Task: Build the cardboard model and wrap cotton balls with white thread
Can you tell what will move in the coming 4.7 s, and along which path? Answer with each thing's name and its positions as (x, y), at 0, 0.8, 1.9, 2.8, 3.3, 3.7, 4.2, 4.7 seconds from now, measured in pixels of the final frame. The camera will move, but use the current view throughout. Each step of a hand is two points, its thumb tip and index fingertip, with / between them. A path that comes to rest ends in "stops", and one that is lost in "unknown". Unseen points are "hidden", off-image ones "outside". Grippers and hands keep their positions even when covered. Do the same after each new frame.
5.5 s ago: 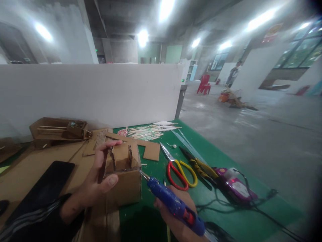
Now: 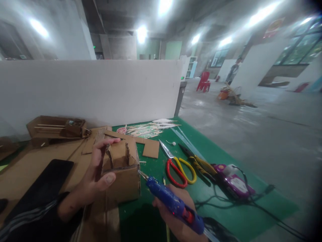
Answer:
blue hot glue gun: (172, 202) (172, 198) (171, 195) (175, 203) (173, 200) stops
right hand: (157, 201)/(158, 206) (157, 198)/(156, 204) (155, 193)/(160, 202) (158, 198)/(164, 208) (158, 197)/(161, 205) unknown

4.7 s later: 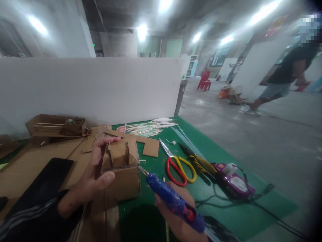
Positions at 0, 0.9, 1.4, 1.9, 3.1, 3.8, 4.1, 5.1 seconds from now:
blue hot glue gun: (172, 199) (171, 200) (175, 195) (176, 185) (174, 184) (177, 184) (175, 185) (174, 187)
right hand: (157, 197)/(160, 204) (157, 196)/(161, 204) (158, 195)/(161, 200) (160, 191)/(165, 195) (160, 189)/(169, 195) (161, 188)/(170, 196) (160, 188)/(168, 195) (160, 190)/(169, 199)

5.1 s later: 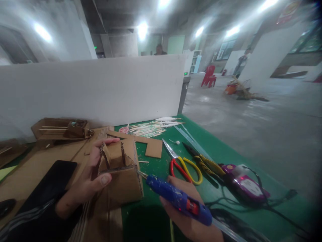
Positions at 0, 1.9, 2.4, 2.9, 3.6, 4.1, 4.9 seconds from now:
small cardboard box model with upright tabs: (122, 173) (118, 177) (119, 174) (118, 176) (117, 178) (114, 175) (114, 176)
blue hot glue gun: (175, 197) hidden hidden (210, 135) stops
left hand: (111, 170)/(114, 141) (114, 175)/(111, 144) (118, 176)/(111, 144) (116, 176)/(111, 144) (107, 141)/(120, 124) (114, 157)/(130, 140) (120, 156)/(135, 148)

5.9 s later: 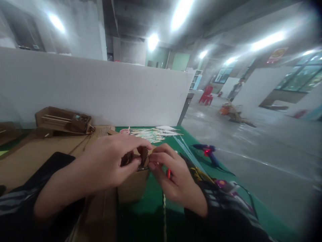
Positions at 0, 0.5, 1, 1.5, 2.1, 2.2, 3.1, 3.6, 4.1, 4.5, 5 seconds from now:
small cardboard box model with upright tabs: (133, 174) (134, 174) (135, 174) (137, 171) (138, 172) (138, 173) (139, 173) (139, 169) (140, 163) (140, 159) (146, 164)
short wooden stick: hidden hidden hidden hidden hidden hidden hidden (140, 166) (143, 163) (171, 144) (175, 146)
left hand: (138, 158)/(156, 150) (140, 164)/(155, 143) (127, 179)/(136, 133) (130, 177)/(144, 132) (134, 176)/(144, 131) (137, 174)/(148, 130) (138, 174)/(147, 129) unknown
right hand: (153, 163)/(148, 166) (156, 167)/(152, 157) (142, 198)/(145, 158) (140, 195)/(144, 161) (141, 199)/(144, 161) (142, 200)/(145, 161) (144, 200)/(146, 162) (150, 170)/(146, 168) (153, 165)/(150, 167) (174, 148)/(171, 147) (180, 148)/(177, 146)

